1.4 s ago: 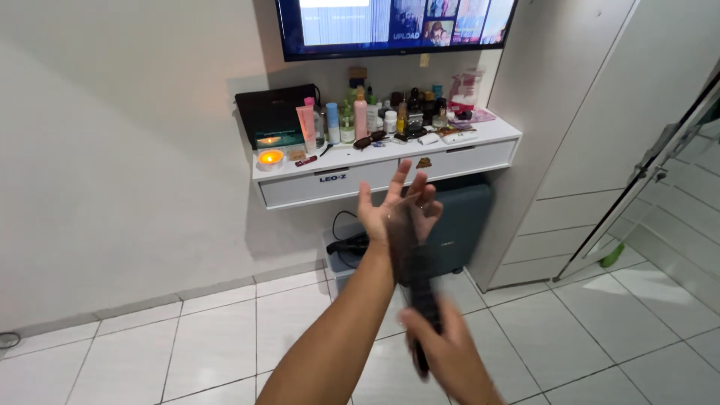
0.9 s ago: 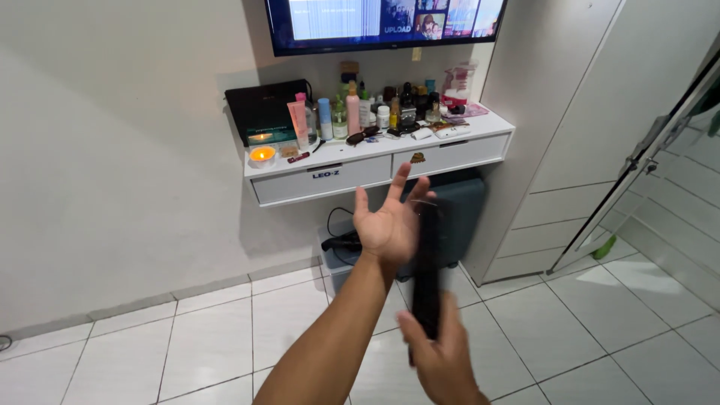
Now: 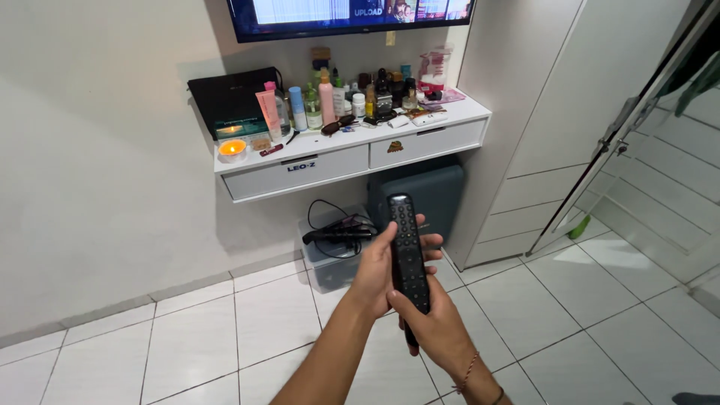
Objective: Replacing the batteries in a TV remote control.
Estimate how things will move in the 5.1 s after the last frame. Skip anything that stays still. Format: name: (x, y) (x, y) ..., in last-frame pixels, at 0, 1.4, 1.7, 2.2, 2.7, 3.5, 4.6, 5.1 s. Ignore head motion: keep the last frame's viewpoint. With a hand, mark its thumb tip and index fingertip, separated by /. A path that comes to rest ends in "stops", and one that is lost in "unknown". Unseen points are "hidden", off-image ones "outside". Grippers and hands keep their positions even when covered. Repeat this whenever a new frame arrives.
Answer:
black TV remote control: (408, 266) (385, 299) (385, 300) (378, 304) (381, 311) (408, 286) (411, 158) (413, 80)
left hand: (391, 223)/(423, 218) (330, 208)/(352, 204) (326, 215)/(349, 212) (326, 219)/(348, 218) (333, 218)/(356, 219) (406, 294)/(408, 271) (409, 180)/(410, 137) (411, 85)/(423, 80)
right hand: (392, 291)/(399, 295) (363, 330)/(392, 319) (358, 323)/(385, 320) (365, 337)/(390, 323) (374, 344)/(393, 326) (438, 233)/(430, 221) (408, 96)/(378, 118) (407, 26)/(384, 41)

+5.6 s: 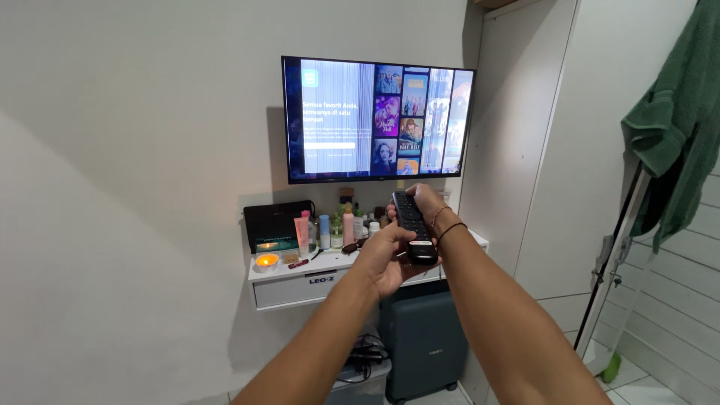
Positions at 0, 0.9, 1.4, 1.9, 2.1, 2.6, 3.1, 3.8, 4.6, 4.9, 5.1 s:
black TV remote control: (413, 226) (414, 232) (406, 261) (380, 317) (373, 349) (369, 367) (354, 372) outside outside outside outside
black battery cover: hidden hidden hidden hidden hidden hidden outside (403, 380) (385, 391) (396, 392) (397, 397)
left hand: (411, 234)/(419, 223) (411, 243)/(418, 225) (405, 287)/(399, 247) (376, 346)/(373, 307) (373, 376)/(364, 337) (366, 391)/(361, 353) (347, 359)/(373, 354) outside (386, 400)/outside outside outside
right hand: (409, 191)/(395, 197) (412, 192)/(397, 201) (407, 206)/(387, 218) (430, 295)/(396, 305) (423, 347)/(393, 356) (390, 398)/(386, 379) outside (411, 357)/(408, 346) (393, 384)/(390, 370) (415, 378)/(410, 369) (415, 384)/(399, 369)

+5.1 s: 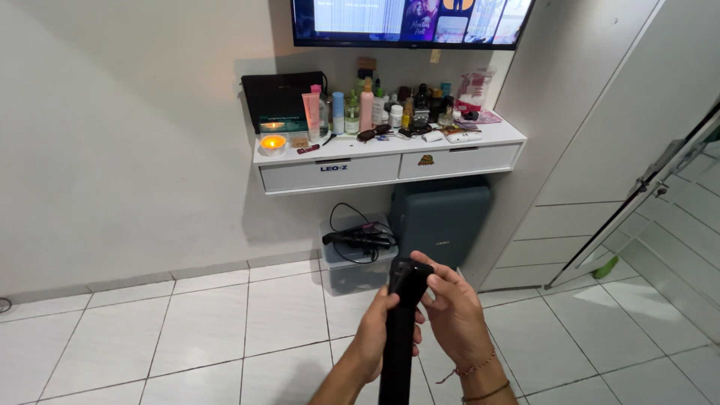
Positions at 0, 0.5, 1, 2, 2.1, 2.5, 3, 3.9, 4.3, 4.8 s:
black TV remote control: (398, 335) (392, 333) (390, 334) (376, 338) (378, 333) (390, 327) (411, 327) (416, 338) (413, 342) (409, 348)
black battery cover: (413, 285) (436, 282) (427, 284) (416, 304) (428, 326) (418, 384) hidden hidden hidden hidden
black AAA battery: hidden (391, 283) (387, 284) (370, 288) (368, 283) (386, 282) (400, 277) (414, 277) (414, 280) (412, 284)
left hand: (392, 292)/(413, 294) (378, 287)/(409, 287) (374, 286)/(406, 289) (361, 292)/(387, 294) (360, 290)/(384, 291) (378, 290)/(391, 275) (398, 291)/(394, 254) (434, 266)/(416, 266) (426, 267)/(412, 273) (429, 272)/(412, 276)
right hand: (434, 275)/(417, 259) (458, 267)/(434, 260) (449, 268)/(421, 264) (437, 287)/(431, 278) (433, 285)/(424, 294) (384, 333)/(377, 337) (404, 340)/(394, 330) (406, 344)/(401, 329) (400, 347)/(394, 326) (395, 354)/(390, 329)

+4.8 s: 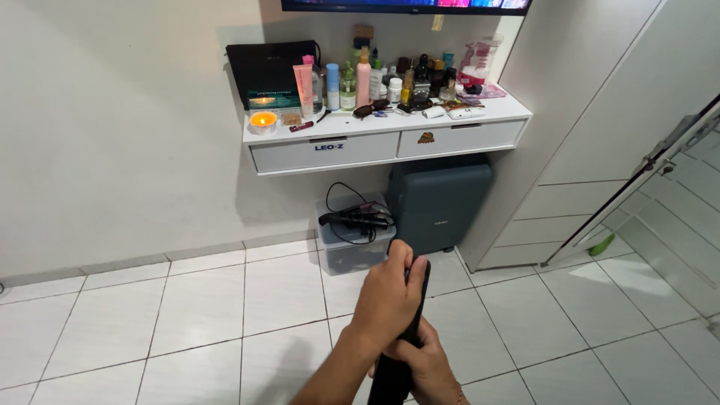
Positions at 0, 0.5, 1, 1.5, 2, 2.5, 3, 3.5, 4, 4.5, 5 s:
black TV remote control: (403, 335) (405, 333) (422, 330) (422, 328) (417, 331) (419, 331) (419, 331) (418, 327) (423, 330) stops
black AAA battery: (406, 271) (405, 275) (386, 255) (392, 254) (394, 259) (397, 252) (422, 271) (419, 266) (427, 275) (427, 285) (426, 278)
left hand: (424, 259)/(406, 263) (415, 268)/(407, 257) (374, 250)/(383, 247) (380, 261)/(375, 260) (387, 259)/(404, 250) (391, 243)/(399, 248) (422, 270)/(419, 248) (423, 273)/(408, 229) (430, 281)/(430, 262) (428, 275)/(427, 249) (431, 285)/(421, 243)
right hand: (388, 342)/(383, 316) (393, 334)/(387, 316) (415, 346)/(394, 307) (415, 343)/(395, 305) (408, 342)/(402, 335) (411, 343)/(395, 312) (411, 341)/(401, 327) (412, 337)/(403, 322) (415, 350)/(400, 321) (418, 358)/(407, 343) (417, 351)/(408, 338)

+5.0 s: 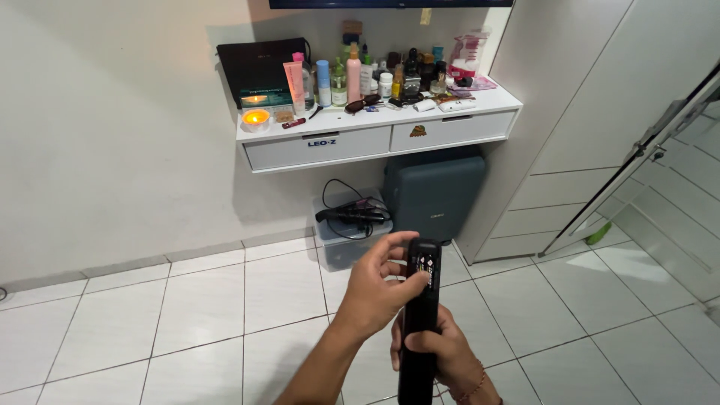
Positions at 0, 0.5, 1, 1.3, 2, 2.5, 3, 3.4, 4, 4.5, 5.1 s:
black TV remote control: (421, 321) (414, 322) (417, 322) (422, 321) (442, 307) (381, 300) (364, 308) (368, 307) (378, 285) (379, 247) (378, 249)
black battery cover: hidden hidden hidden hidden hidden (434, 324) (418, 257) (408, 264) (410, 268) (414, 274) (384, 288)
black AAA battery: (420, 268) (413, 268) (415, 270) (416, 269) (406, 279) (376, 255) hidden hidden hidden hidden hidden
left hand: (424, 275)/(414, 234) (429, 281)/(411, 240) (427, 276)/(415, 239) (422, 279)/(412, 238) (407, 283)/(388, 256) (376, 259)/(384, 250) (383, 302)/(392, 260) (384, 301)/(394, 258) (386, 295)/(392, 254) (361, 231)/(337, 231) (386, 264)/(387, 233)
right hand: (413, 340)/(404, 328) (407, 339)/(398, 325) (411, 337)/(402, 324) (417, 337)/(405, 330) (451, 319)/(410, 310) (427, 288)/(419, 292) (432, 253)/(432, 240) (415, 260)/(415, 243) (420, 264)/(418, 245) (430, 273)/(430, 269) (392, 294)/(393, 271)

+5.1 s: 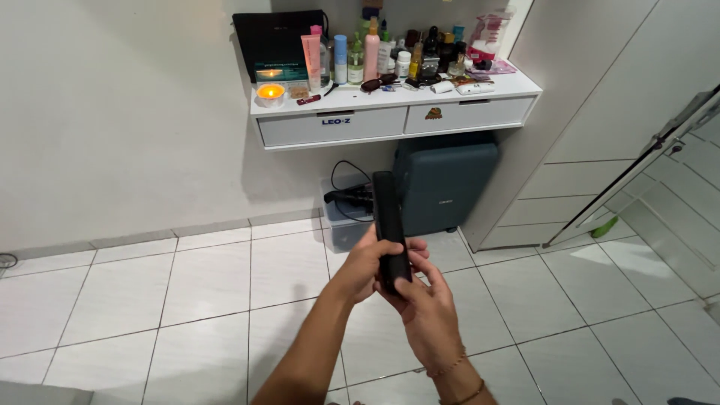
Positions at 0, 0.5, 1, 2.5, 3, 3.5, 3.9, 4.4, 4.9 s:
black TV remote control: (390, 232) (391, 230) (390, 242) (408, 232) (414, 230) (400, 234) (404, 231) (396, 226) (394, 228)
black battery cover: (395, 271) (398, 274) (403, 274) (415, 279) (418, 282) (406, 273) (412, 273) (401, 271) (405, 269)
left hand: (398, 247)/(400, 216) (404, 249)/(397, 208) (403, 245)/(402, 234) (408, 225)/(419, 234) (416, 237)/(420, 222) (408, 243)/(411, 226) (408, 229)/(414, 219) (394, 221)/(404, 211) (410, 245)/(401, 214)
right hand: (403, 278)/(404, 255) (409, 275)/(403, 257) (422, 267)/(399, 263) (420, 258)/(407, 265) (424, 260)/(408, 261) (403, 289)/(410, 253) (417, 274)/(412, 270) (408, 272)/(410, 275) (406, 280)/(397, 291)

